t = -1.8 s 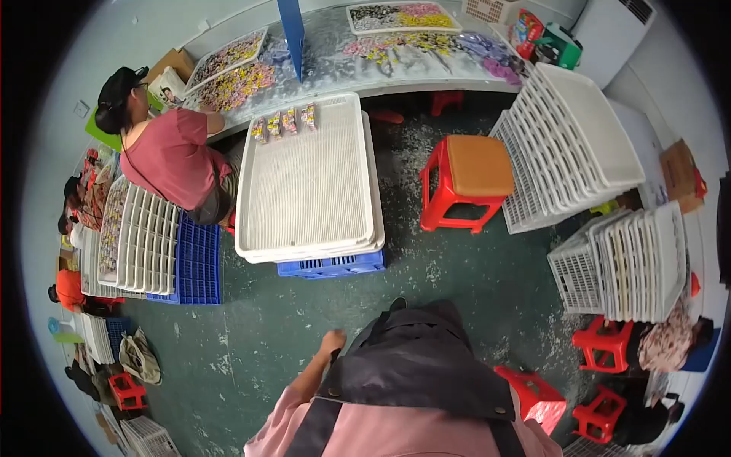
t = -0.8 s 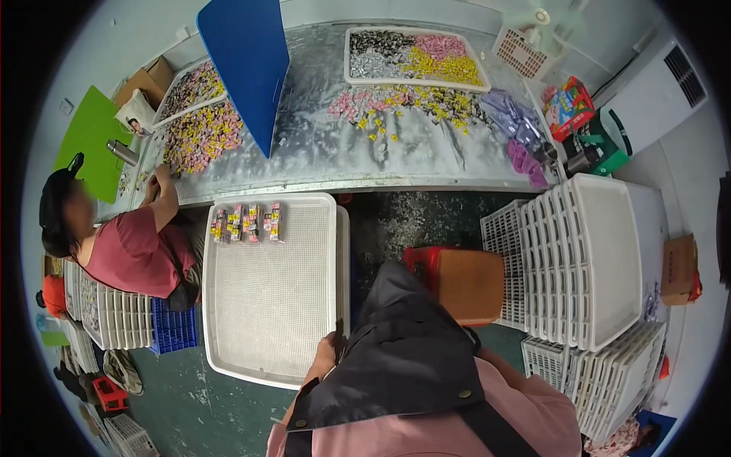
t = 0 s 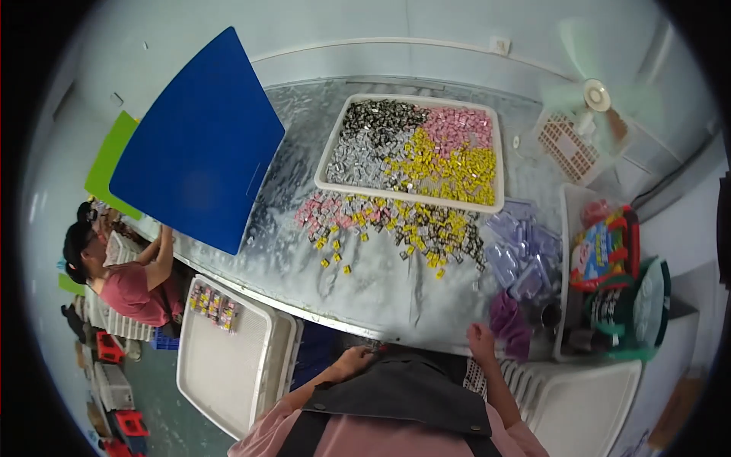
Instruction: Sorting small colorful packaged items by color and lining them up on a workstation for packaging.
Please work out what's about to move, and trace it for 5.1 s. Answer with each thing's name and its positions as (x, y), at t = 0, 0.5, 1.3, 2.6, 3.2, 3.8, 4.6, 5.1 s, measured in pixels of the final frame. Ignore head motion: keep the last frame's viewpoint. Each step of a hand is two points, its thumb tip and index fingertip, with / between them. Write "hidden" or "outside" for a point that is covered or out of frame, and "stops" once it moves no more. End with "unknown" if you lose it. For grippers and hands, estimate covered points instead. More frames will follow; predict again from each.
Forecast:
handful of black packets: hidden (386, 119) (381, 119) (388, 171) (405, 231) stops
left hand: (368, 349)/(367, 344) (337, 211)/(332, 213) (366, 117)/(357, 111) (390, 165)/(393, 165) (368, 194)/(358, 182) (372, 176)/(362, 173) (378, 172)/(378, 179) (390, 175)/(393, 185)
right hand: (470, 327)/(470, 326) (460, 205)/(461, 201) (400, 121)/(408, 113) (398, 166)/(396, 170) (415, 173)/(416, 167) (394, 170)/(396, 162) (399, 173)/(398, 177) (404, 175)/(405, 184)

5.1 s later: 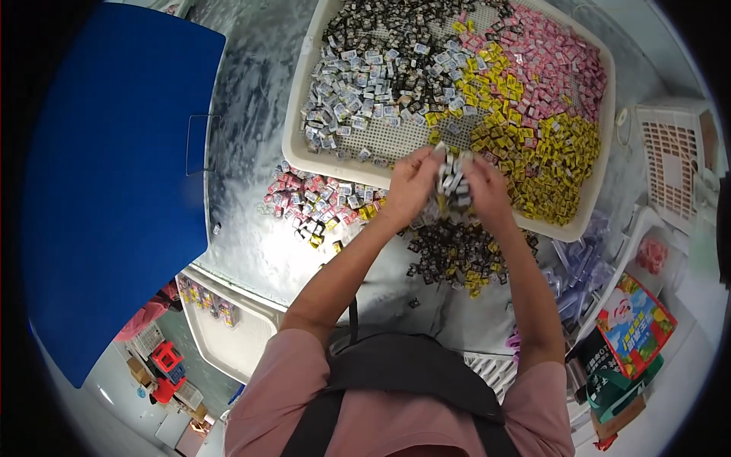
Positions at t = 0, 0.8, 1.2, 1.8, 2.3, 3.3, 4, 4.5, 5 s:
handful of white packets: (451, 183) (429, 239) (429, 239) (429, 239) hidden hidden hidden hidden hidden
handful of yellow and pink packets: hidden hidden hidden hidden (531, 99) (519, 105) (416, 230) (419, 238) (419, 238)
handful of pink and yellow packets: hidden hidden hidden hidden hidden hidden hidden (511, 110) (499, 145)
left hand: (439, 154)/(441, 171) (402, 106)/(398, 97) (376, 149)/(374, 152) (291, 398)/(287, 399) (498, 71)/(501, 52) (515, 112)/(508, 91) (409, 218)/(415, 210) (468, 143)/(460, 115) (490, 155)/(491, 113)
right hand: (465, 162)/(459, 160) (514, 137)/(524, 123) (524, 103)/(536, 94) (560, 78)/(578, 59) (556, 92)/(562, 76) (520, 113)/(514, 102) (422, 222)/(420, 213) (542, 108)/(549, 93) (511, 172)/(518, 134)

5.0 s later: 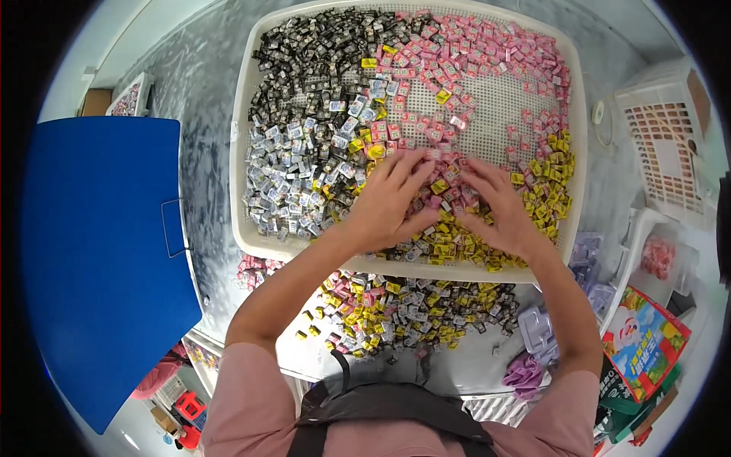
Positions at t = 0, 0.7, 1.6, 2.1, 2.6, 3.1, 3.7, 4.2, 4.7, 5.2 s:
handful of pink and yellow packets: (445, 192) (447, 153) (453, 173) (408, 286) (388, 311) (388, 311) hidden hidden hidden hidden
left hand: (433, 210)/(427, 160) (441, 148)/(424, 118) (448, 165)/(439, 140) (403, 288)/(399, 268) (377, 263)/(381, 253) (414, 83)/(413, 75) (253, 255)/(261, 260) (235, 318)/(245, 316) (391, 363)/(388, 357) (379, 340)/(377, 332)
right hand: (465, 219)/(465, 174) (459, 143)/(467, 124) (455, 169)/(455, 149) (410, 287)/(404, 273) (415, 310)/(414, 300) (468, 314)/(479, 295) (478, 303)/(489, 282) (484, 298)/(494, 276) (483, 297)/(491, 277) (484, 310)/(492, 289)

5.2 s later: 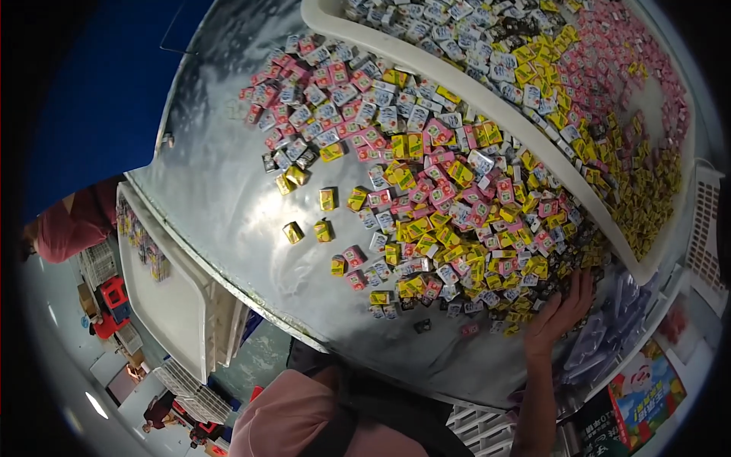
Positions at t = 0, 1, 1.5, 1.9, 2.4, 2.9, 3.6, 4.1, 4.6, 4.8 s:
left hand: (375, 292)/(374, 281) (347, 326)/(352, 310) (295, 336)/(296, 320) (308, 324)/(310, 306) (461, 305)/(482, 282) (417, 284)/(417, 243) (416, 349)/(429, 341) (428, 317)/(446, 306) (399, 305)/(411, 299) (412, 308)/(425, 301)
right hand: (561, 293)/(578, 269) (556, 301)/(575, 293) (567, 323)/(576, 319) (571, 324)/(573, 320) (463, 374)/(465, 371) (484, 303)/(510, 288) (457, 324)/(477, 309) (462, 324)/(468, 313) (451, 319)/(460, 311) (445, 315)/(457, 304)

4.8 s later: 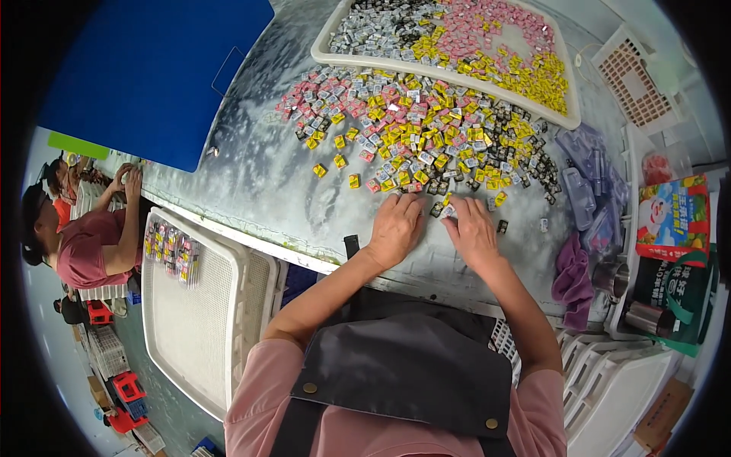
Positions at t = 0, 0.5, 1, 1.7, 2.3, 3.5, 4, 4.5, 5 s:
small yellow packet: (447, 200) (449, 204) (451, 209) (449, 219) (448, 217) (438, 209) (442, 216) stops
small pink packet: hidden hidden hidden (516, 212) (506, 213) hidden hidden (452, 216) (451, 216)
small white packet: (448, 211) (442, 218) (442, 218) (442, 218) (442, 218) (442, 218) (438, 227) (439, 231) (465, 218)
left hand: (420, 219)/(425, 200) (417, 222)/(422, 201) (409, 223)/(414, 197) (402, 224)/(400, 210) (416, 193)/(413, 182) (415, 220)/(426, 199) (420, 225)/(432, 203) (411, 225)/(417, 203) (413, 221)/(420, 203)
right hand: (448, 219)/(451, 199) (461, 215)/(454, 202) (498, 208)/(499, 192) (440, 227)/(448, 212) (504, 214)/(507, 204) (445, 217)/(440, 202) (434, 234)/(441, 226) (437, 236)/(446, 230) (463, 226)/(474, 221)

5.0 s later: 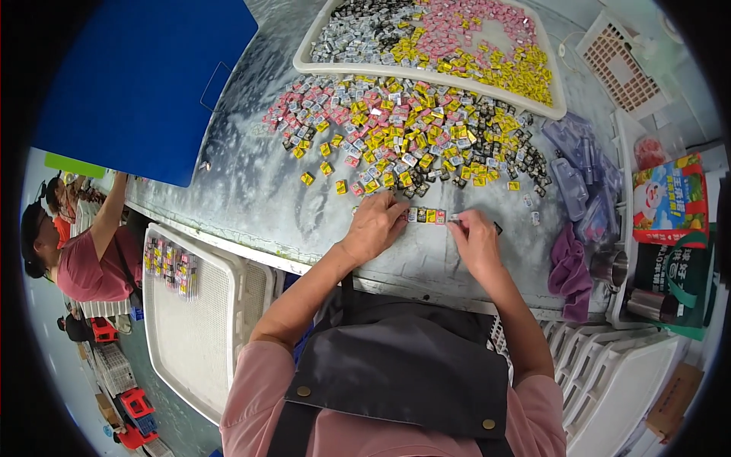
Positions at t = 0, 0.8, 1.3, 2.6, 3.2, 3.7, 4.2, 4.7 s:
small yellow packet: (431, 216) (431, 216) (431, 216) (432, 214) (431, 216) (433, 239) (432, 277) (432, 277)
small black packet: (421, 215) (421, 215) (421, 215) (423, 215) (422, 216) (424, 239) (423, 276) (423, 275)
small white packet: (412, 214) (412, 214) (412, 214) hidden hidden hidden hidden (415, 271)
small pink packet: (441, 217) (441, 217) (441, 217) (440, 217) (441, 218) (441, 241) (440, 280) (441, 281)
small white packet: (453, 217) (449, 217) (449, 217) (448, 218) (448, 221) (448, 244) hidden hidden
left hand: (402, 224)/(408, 205) (392, 231)/(394, 207) (380, 222)/(383, 204) (413, 224)/(424, 205) (411, 225)/(421, 208) (407, 246)/(419, 230) (408, 281)/(421, 266) (401, 282)/(413, 268)
right hand: (453, 225)/(465, 220) (482, 200)/(484, 191) (479, 217)/(482, 202) (449, 229)/(443, 209) (447, 227)/(443, 214) (449, 251)/(446, 238) (450, 293)/(443, 276) (455, 292)/(451, 277)

